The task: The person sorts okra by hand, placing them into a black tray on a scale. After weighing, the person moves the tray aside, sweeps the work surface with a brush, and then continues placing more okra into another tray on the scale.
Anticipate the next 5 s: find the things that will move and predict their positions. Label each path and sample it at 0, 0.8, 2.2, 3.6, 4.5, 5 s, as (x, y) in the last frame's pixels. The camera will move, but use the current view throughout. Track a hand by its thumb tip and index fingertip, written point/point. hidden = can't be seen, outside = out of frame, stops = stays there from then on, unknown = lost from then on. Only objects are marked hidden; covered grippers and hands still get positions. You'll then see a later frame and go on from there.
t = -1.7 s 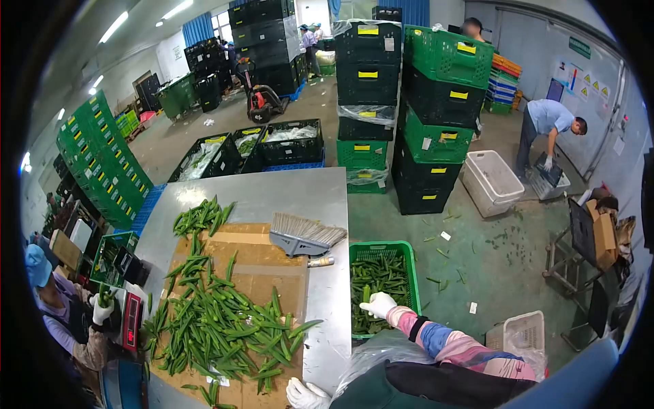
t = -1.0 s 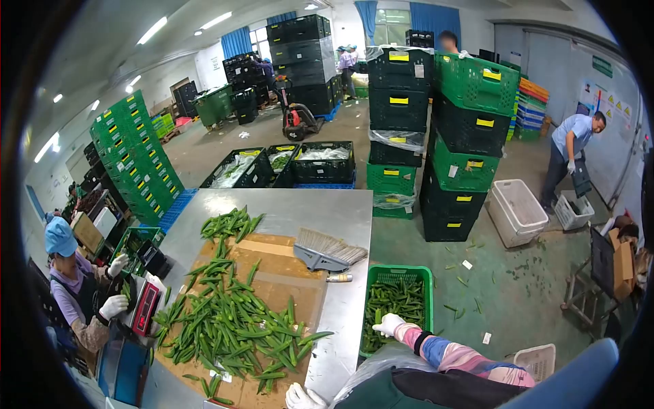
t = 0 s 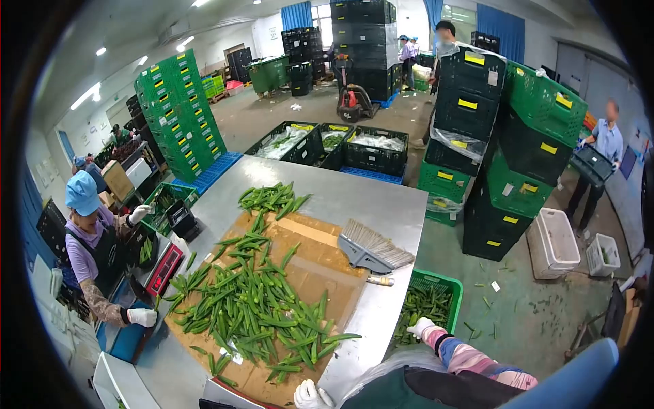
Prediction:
left hand: (319, 388)/(308, 380) (317, 386)/(307, 378) (319, 389)/(308, 380) (319, 389)/(308, 379) (303, 357)/(307, 353) (299, 364)/(298, 356)
right hand: (406, 329)/(414, 335) (410, 322)/(420, 323) (409, 323)/(408, 326) (405, 288)/(405, 293) (353, 334)/(350, 336) (352, 326)/(348, 328)

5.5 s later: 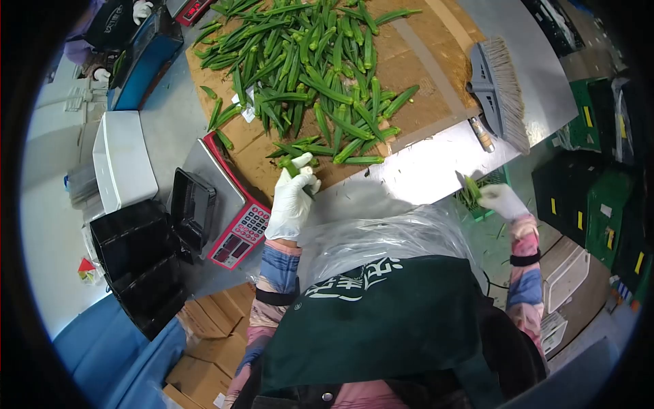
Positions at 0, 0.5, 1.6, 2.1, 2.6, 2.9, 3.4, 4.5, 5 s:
bunch of okra pods: (294, 172) (348, 137) (360, 152) (296, 128) (316, 134) (372, 175) (336, 155) (309, 177) (333, 168)
left hand: (308, 172)/(307, 156) (341, 139)/(347, 124) (357, 151)/(355, 140) (310, 129)/(305, 125) (327, 140)/(319, 126) (359, 176)/(366, 162) (322, 152)/(326, 142) (318, 180)/(309, 168) (279, 166)/(305, 151)
right hand: (480, 199)/(479, 195) (403, 104)/(398, 91) (413, 91)/(406, 93) (382, 95)/(392, 87) (392, 128)/(393, 111) (394, 149)/(388, 134) (382, 99)/(377, 94) (384, 109)/(376, 99) (350, 160)/(343, 154)

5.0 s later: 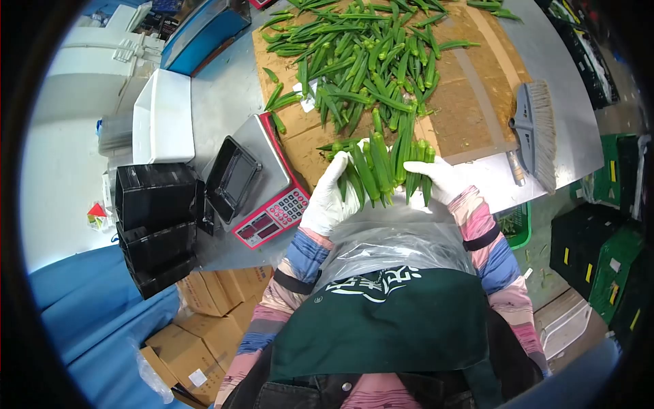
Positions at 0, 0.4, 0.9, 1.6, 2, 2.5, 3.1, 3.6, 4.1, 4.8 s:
bunch of okra pods: (383, 170) (316, 179) (228, 180) (225, 181) (245, 167) (255, 166) stops
black plastic tray: (233, 179) (233, 179) (233, 179) (233, 179) (248, 164) stops
green okra pod: hidden (402, 148) (402, 148) (416, 152) (290, 163) hidden hidden hidden hidden hidden
green okra pod: hidden hidden hidden hidden hidden (354, 151) (293, 125) hidden hidden hidden
left hand: (342, 152)/(367, 145) (256, 171)/(285, 159) (205, 182)/(209, 162) (193, 222)/(199, 214) (228, 202)/(221, 192) (213, 216)/(213, 208) (207, 220)/(208, 212) (198, 222)/(199, 213) (197, 197)/(203, 189) (242, 189)/(237, 186)
right hand: (405, 163)/(397, 157) (320, 173)/(314, 172) (206, 175)/(218, 174) (425, 162)/(424, 150) (304, 167)/(296, 153) (376, 156)/(374, 143) (316, 144)/(314, 136) (334, 165)/(331, 158) (372, 187)/(372, 187) (371, 183)/(374, 186)

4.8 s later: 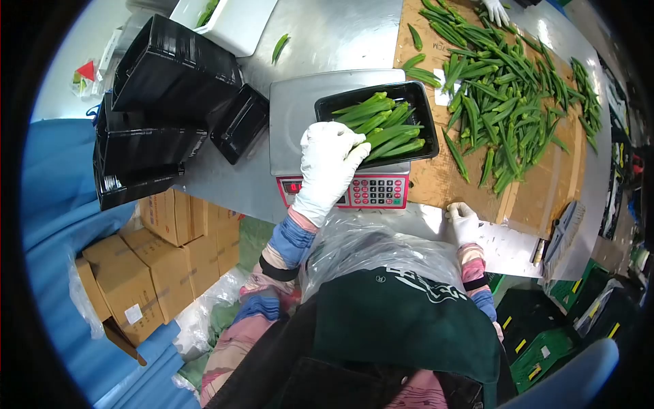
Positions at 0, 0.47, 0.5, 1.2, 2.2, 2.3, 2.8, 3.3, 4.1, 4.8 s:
dark green okra pod: (362, 142) (488, 232) (493, 240) hidden hidden hidden hidden hidden hidden hidden
small green okra pod: (279, 47) (279, 47) (279, 47) (279, 47) (286, 32) (283, 33) outside hidden hidden hidden
black plastic tray: (240, 123) (240, 123) (240, 123) (240, 123) (240, 123) (240, 123) (240, 123) (237, 136) (242, 138) (323, 118)
left hand: (365, 151)/(358, 142) (432, 204)/(439, 191) (426, 196)/(436, 183) (293, 113)/(294, 108) (272, 35)/(270, 35) (282, 50)/(273, 51) (233, 1)/(239, 3) (249, 149)/(252, 147) (237, 155)/(233, 152) (331, 156)/(324, 139)
right hand: (451, 205)/(448, 208) (475, 223)/(471, 223) (481, 227)/(477, 231) (452, 201)/(453, 208) (454, 198)/(455, 211) (454, 197)/(456, 211) (455, 196)/(456, 208) (452, 196)/(454, 206) (454, 203)/(454, 205) (455, 207)/(452, 208)

